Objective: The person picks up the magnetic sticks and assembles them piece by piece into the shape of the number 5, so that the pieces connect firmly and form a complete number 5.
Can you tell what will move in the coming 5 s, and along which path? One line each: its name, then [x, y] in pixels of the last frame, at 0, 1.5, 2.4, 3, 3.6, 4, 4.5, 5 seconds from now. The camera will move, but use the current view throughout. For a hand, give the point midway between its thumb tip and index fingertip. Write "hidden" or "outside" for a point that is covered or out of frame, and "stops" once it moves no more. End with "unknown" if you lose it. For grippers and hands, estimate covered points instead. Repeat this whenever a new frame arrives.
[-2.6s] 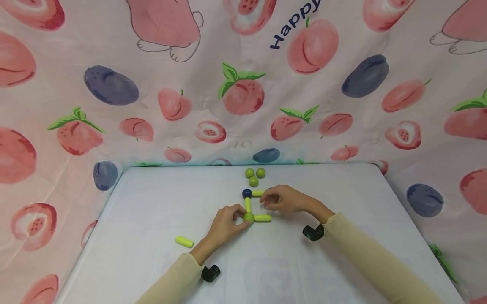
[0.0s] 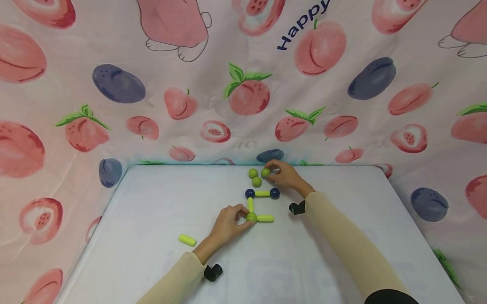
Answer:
green magnetic ball: [266, 173] [282, 214] stops
right hand: [268, 173] [284, 213] [280, 217] [280, 216] [307, 214] [327, 224] [332, 229] [332, 229]

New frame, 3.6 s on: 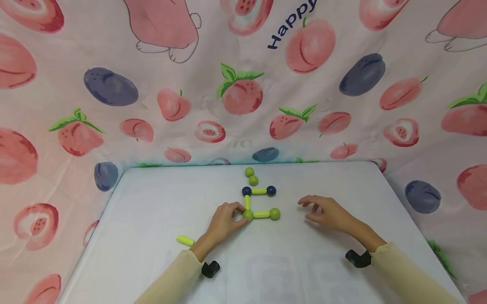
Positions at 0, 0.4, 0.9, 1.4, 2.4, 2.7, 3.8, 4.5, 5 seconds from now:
blue magnetic stick: [334, 223] [334, 223] [332, 224] [332, 223] [319, 218] [307, 219] [282, 229] stops
right hand: [303, 211] [323, 219] [328, 224] [328, 224] [317, 219] [307, 220] [282, 228] [280, 224] [280, 225]

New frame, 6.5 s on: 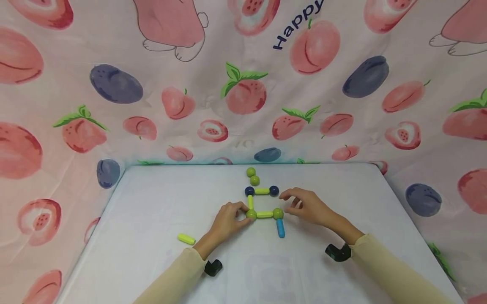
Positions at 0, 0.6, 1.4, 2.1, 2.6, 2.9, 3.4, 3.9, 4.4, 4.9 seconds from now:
green magnetic ball: [279, 214] [279, 214] [279, 214] [279, 214] [279, 214] [279, 214] [280, 207] stops
green magnetic ball: [254, 181] [254, 181] [254, 180] [257, 178] [275, 189] [285, 202] [289, 221] [289, 231] stops
blue magnetic stick: [281, 228] [281, 228] [281, 228] [281, 228] [281, 228] [281, 228] [282, 221] stops
magnetic stick and ball assembly: [263, 215] [263, 215] [263, 215] [263, 215] [263, 215] [264, 212] [266, 207] [268, 205] [268, 201] [268, 201]
left hand: [252, 215] [253, 215] [252, 216] [253, 215] [253, 215] [253, 213] [255, 209] [256, 206] [266, 203] [284, 212]
right hand: [282, 204] [260, 181] [253, 180] [257, 179] [275, 190] [286, 203] [291, 222] [290, 231] stops

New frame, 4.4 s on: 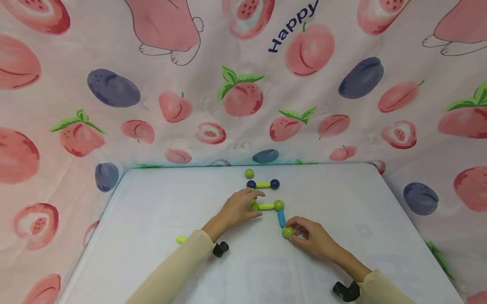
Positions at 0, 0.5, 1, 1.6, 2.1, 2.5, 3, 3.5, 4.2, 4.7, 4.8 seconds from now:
left hand: [265, 204] [282, 214] [286, 223] [286, 220] [283, 219] [283, 219] [265, 211] [226, 209] [201, 231] [193, 239] [192, 239]

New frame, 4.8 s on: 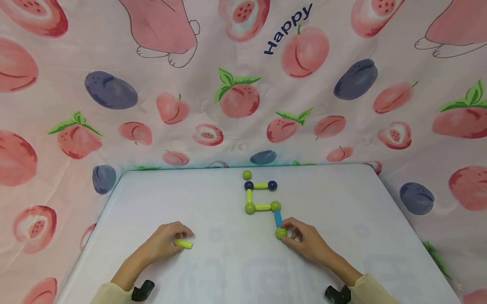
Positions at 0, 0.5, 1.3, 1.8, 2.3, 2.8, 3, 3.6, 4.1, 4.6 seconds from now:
yellow-green magnetic stick: [183, 243] [184, 243] [197, 236] [225, 232] [251, 232] [263, 233] stops
left hand: [189, 240] [189, 242] [202, 236] [230, 231] [256, 232] [268, 233] [269, 233] [271, 234] [269, 228] [261, 199]

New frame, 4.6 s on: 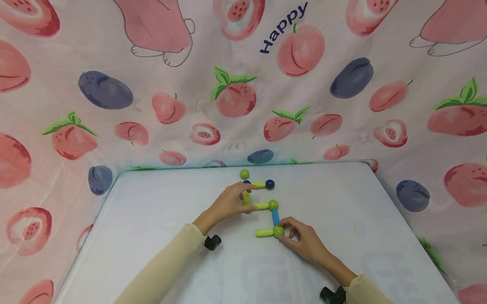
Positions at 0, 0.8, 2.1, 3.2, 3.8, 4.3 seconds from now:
green magnetic ball: [244, 174] [244, 174] [236, 176] [230, 210] [244, 227] [247, 229]
left hand: [259, 198] [247, 170] [238, 175] [232, 211] [248, 228] [251, 230]

